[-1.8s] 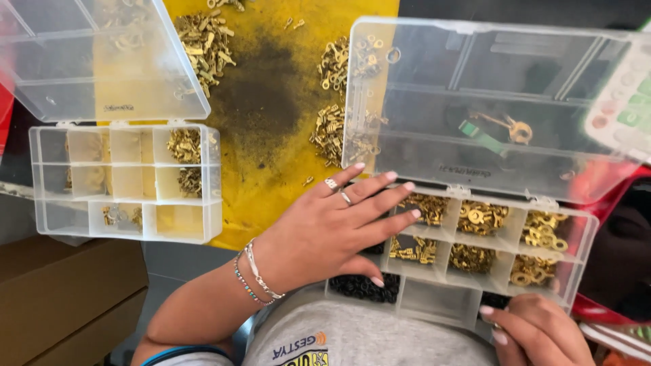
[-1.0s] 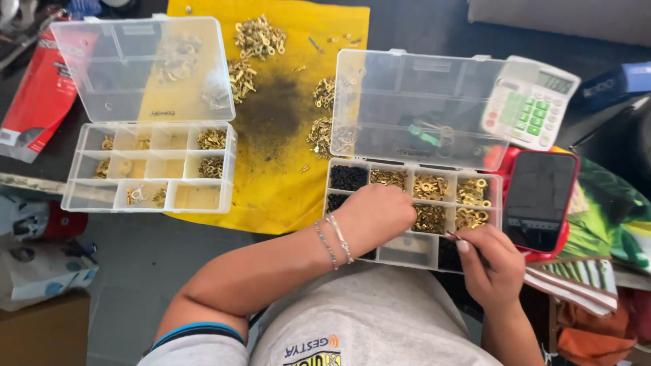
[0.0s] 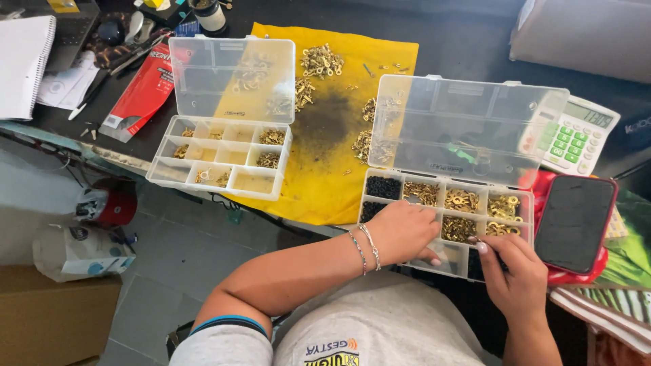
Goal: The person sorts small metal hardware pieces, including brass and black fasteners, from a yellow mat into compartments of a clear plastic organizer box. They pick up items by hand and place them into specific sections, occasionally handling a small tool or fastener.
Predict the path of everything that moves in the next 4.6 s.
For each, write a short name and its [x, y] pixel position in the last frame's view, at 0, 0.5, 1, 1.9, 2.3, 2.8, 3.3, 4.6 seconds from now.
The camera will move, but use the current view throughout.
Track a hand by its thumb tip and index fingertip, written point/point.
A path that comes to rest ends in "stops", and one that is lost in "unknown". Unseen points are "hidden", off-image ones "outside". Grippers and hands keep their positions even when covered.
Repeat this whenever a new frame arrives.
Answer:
short yellow-green wire: [475, 242] [474, 239] [476, 234] [488, 227] [487, 227] [484, 228] stops
small brass terminals: hidden hidden hidden [355, 132] [346, 117] [338, 103] stops
left hand: [440, 264]/[425, 234] [437, 245]/[423, 239] [426, 231]/[428, 234] [354, 133]/[357, 132] [350, 100]/[343, 105] [347, 174]/[339, 163] [353, 182]/[349, 175] [348, 145]/[345, 148]
right hand: [484, 244]/[477, 241] [483, 244]/[478, 242] [484, 238]/[478, 235] [494, 230]/[492, 230] [493, 232]/[492, 234] [490, 231]/[489, 232] stops

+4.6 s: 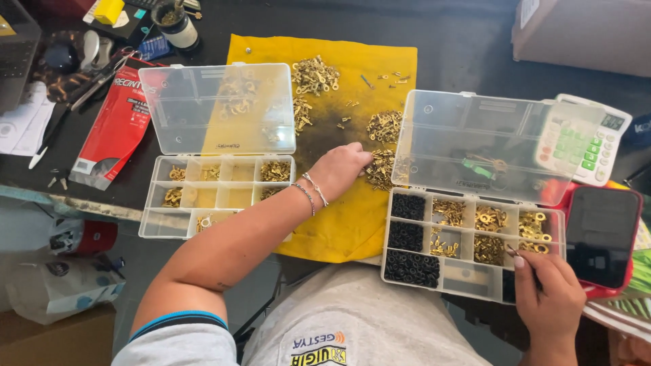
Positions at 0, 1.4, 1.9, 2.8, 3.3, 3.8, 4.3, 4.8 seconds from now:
left hand: [357, 167]/[355, 172] [352, 139]/[352, 138] [356, 156]/[362, 159] [349, 153]/[367, 147] [355, 155]/[373, 146] [349, 137]/[350, 130] [360, 147]/[370, 148] [363, 154]/[369, 150]

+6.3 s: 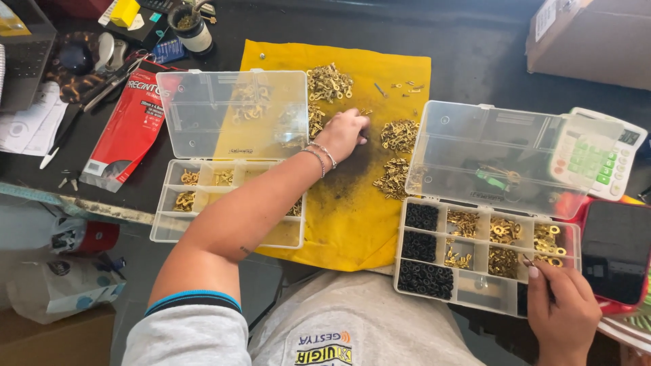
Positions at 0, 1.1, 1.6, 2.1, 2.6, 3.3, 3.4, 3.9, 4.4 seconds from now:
short yellow-green wire: [529, 262] [561, 275] [560, 281] [507, 328] [550, 321] [558, 322] [561, 320] [560, 326] [540, 321]
left hand: [364, 137]/[362, 133] [400, 229]/[420, 175] [440, 294]/[445, 244] [505, 323]/[503, 322] [526, 342]/[524, 335] [417, 267]/[426, 245] [417, 266]/[428, 241] [414, 266]/[427, 243] [469, 248]/[480, 240]
right hand: [536, 269]/[537, 265] [568, 280]/[554, 283] [566, 287]/[551, 289] [509, 339]/[505, 317] [538, 330]/[517, 323] [551, 331]/[550, 348] [552, 332]/[552, 349] [552, 334]/[545, 349] [539, 332]/[534, 343]

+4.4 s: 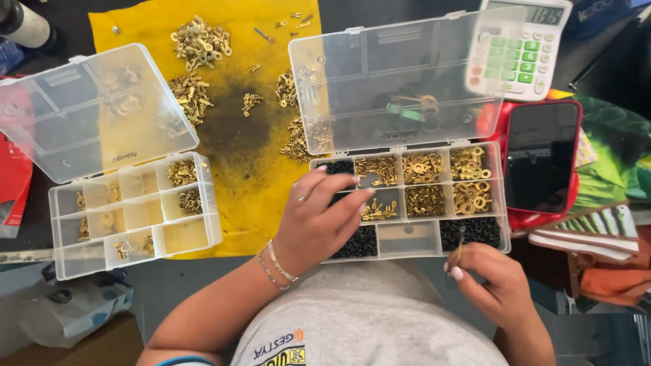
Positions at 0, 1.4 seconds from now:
left hand: [360, 204]/[369, 193] [366, 170]/[374, 159]

